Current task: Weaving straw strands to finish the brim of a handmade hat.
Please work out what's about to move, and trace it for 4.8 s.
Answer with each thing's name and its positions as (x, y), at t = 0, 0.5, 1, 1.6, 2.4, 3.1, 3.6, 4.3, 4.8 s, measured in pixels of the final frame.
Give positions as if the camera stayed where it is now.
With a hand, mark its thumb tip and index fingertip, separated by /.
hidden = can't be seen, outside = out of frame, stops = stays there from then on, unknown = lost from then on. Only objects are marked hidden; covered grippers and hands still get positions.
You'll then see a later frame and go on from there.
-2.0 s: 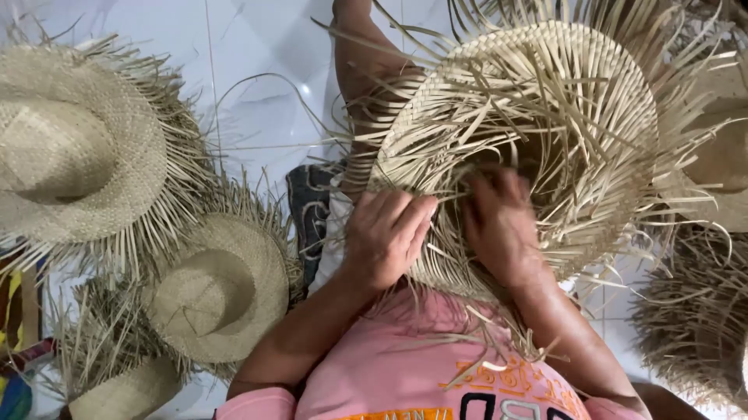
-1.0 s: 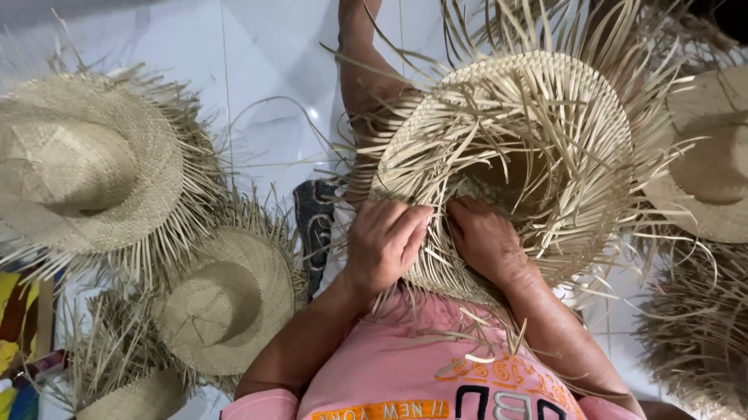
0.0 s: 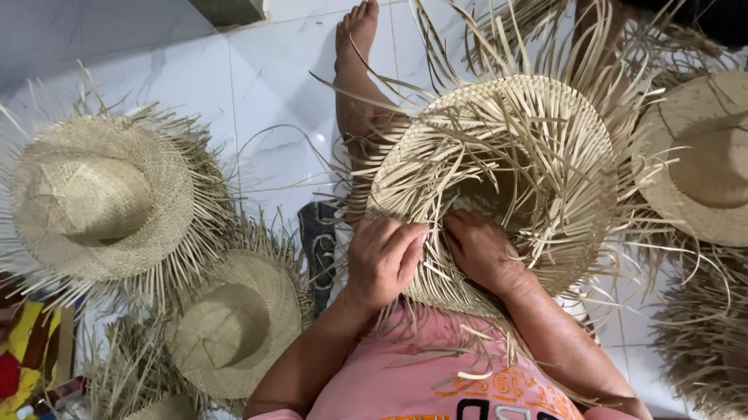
unfinished woven straw hat with loose strands: (493, 195) (489, 194) (492, 198) (497, 205) (496, 187) (502, 189) (503, 191) (507, 189) (512, 189)
left hand: (418, 234)/(428, 226) (413, 221)/(418, 217) (414, 220)/(417, 216) (411, 257)/(417, 241) (369, 211)/(371, 197) (369, 199)/(374, 193) (377, 218)/(375, 198) stops
right hand: (446, 236)/(443, 227) (453, 239)/(440, 228) (452, 241)/(443, 229) (451, 253)/(441, 244) (400, 233)/(391, 208) (402, 224)/(394, 212) stops

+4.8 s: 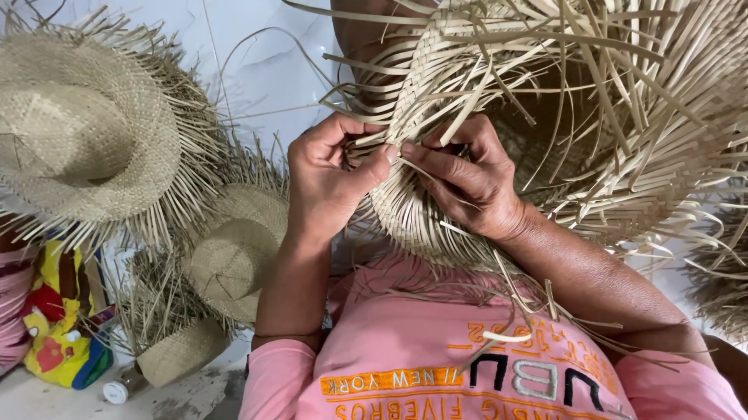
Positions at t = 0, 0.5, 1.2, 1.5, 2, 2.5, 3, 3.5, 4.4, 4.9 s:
left hand: (391, 159)/(383, 134) (396, 187)/(391, 159) (394, 187)/(381, 149) (396, 189)/(378, 151) (388, 181)/(372, 142) (388, 188)/(373, 149) (393, 179)/(369, 138) (398, 173)/(377, 158) (287, 173)/(279, 173) (375, 181)/(390, 174)
right hand: (417, 166)/(406, 149) (430, 175)/(425, 163) (420, 173)/(417, 164) (418, 178)/(415, 167) (421, 180)/(414, 167) (423, 169)/(421, 160) (412, 180)/(410, 163) (407, 187)/(406, 175) (413, 170)/(402, 154) (410, 175)/(402, 161)

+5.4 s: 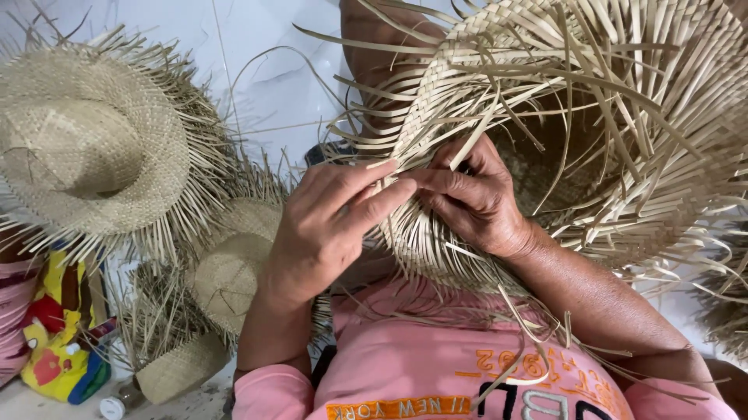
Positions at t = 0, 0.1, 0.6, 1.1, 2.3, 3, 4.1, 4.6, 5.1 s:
left hand: (384, 197)/(407, 183) (374, 193)/(395, 179) (391, 205)/(392, 196) (374, 181)/(374, 177) (393, 177)/(386, 167) (401, 183)/(396, 175) (407, 199)/(403, 176) (405, 203)/(396, 182) (399, 192)/(392, 181)

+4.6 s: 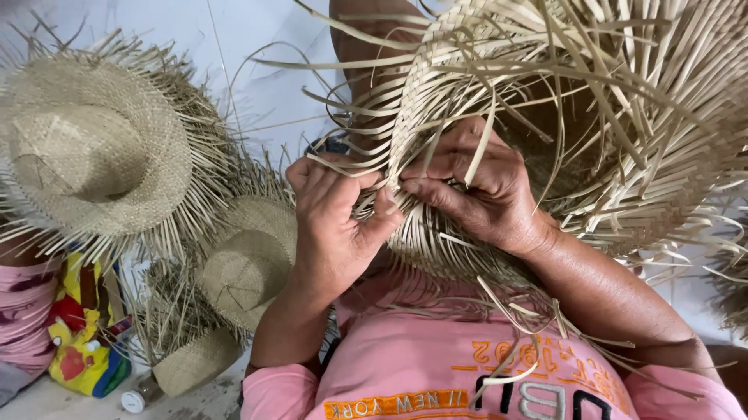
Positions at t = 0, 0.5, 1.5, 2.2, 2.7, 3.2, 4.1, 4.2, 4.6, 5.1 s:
unfinished woven straw hat with loose strands: (570, 119) (566, 125) (573, 120) (584, 125) (567, 127) (560, 128) (547, 126) (549, 127) (562, 128) (566, 135)
left hand: (395, 200)/(384, 180) (389, 189)/(379, 178) (396, 200)/(384, 171) (387, 198)/(389, 175) (356, 207)/(333, 185) (350, 203)/(333, 179) (372, 215)/(377, 203) (367, 202)/(380, 193) (371, 211)/(375, 199) (379, 193)/(393, 175)
right hand: (413, 193)/(409, 180) (414, 185)/(407, 172) (409, 191)/(405, 180) (404, 190)/(405, 178) (413, 183)/(396, 164) (416, 184)/(397, 164) (417, 184)/(399, 163) (416, 184)/(398, 165) (417, 184)/(409, 161) (416, 182)/(410, 161)

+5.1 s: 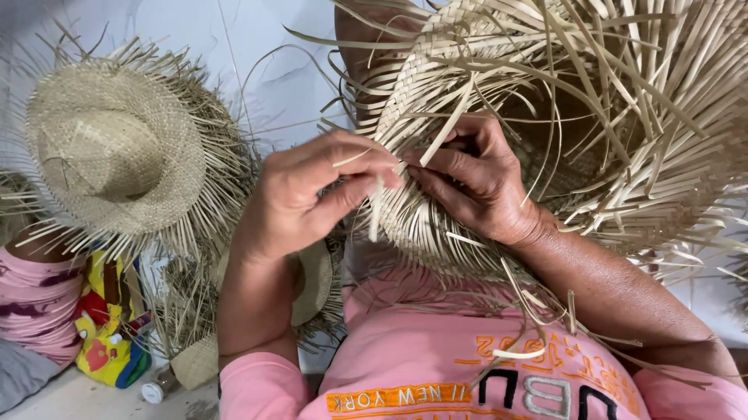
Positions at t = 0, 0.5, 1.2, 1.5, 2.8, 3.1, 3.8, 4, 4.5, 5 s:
left hand: (377, 184)/(390, 166) (372, 199)/(364, 186) (367, 181)/(358, 190) (374, 176)/(365, 186) (370, 169)/(372, 189) (364, 167)/(369, 189) (368, 170)/(369, 186) stops

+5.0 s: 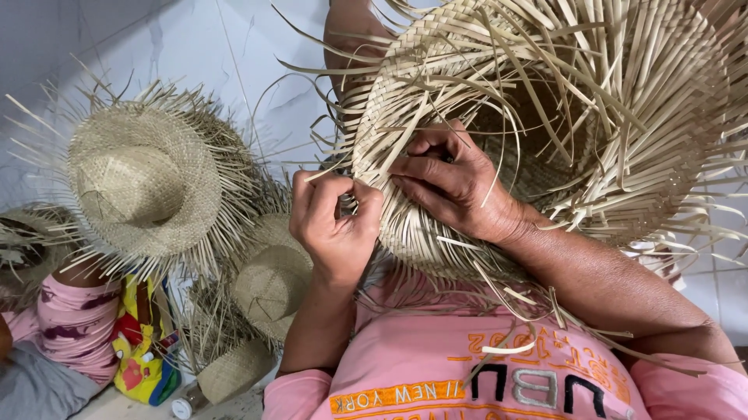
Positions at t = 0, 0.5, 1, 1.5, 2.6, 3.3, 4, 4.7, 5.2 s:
unfinished woven straw hat with loose strands: (540, 124) (540, 125) (540, 125) (540, 123) (540, 122) (540, 123) (527, 115) (508, 120) (513, 128)
left hand: (351, 181)/(355, 196) (353, 181)/(357, 196) (353, 171)/(352, 179) (345, 167)/(348, 165) (362, 175)/(352, 167) (357, 166)/(348, 164) (367, 191)/(354, 175) (369, 181)/(371, 174) (365, 190)/(375, 180)
right hand: (398, 177)/(392, 166) (399, 176)/(394, 167) (399, 175)/(394, 167) (399, 176)/(394, 166) (399, 178)/(396, 166) (400, 176)/(396, 166) (392, 193)/(381, 174) (387, 180)/(377, 166) (384, 182)/(380, 169)

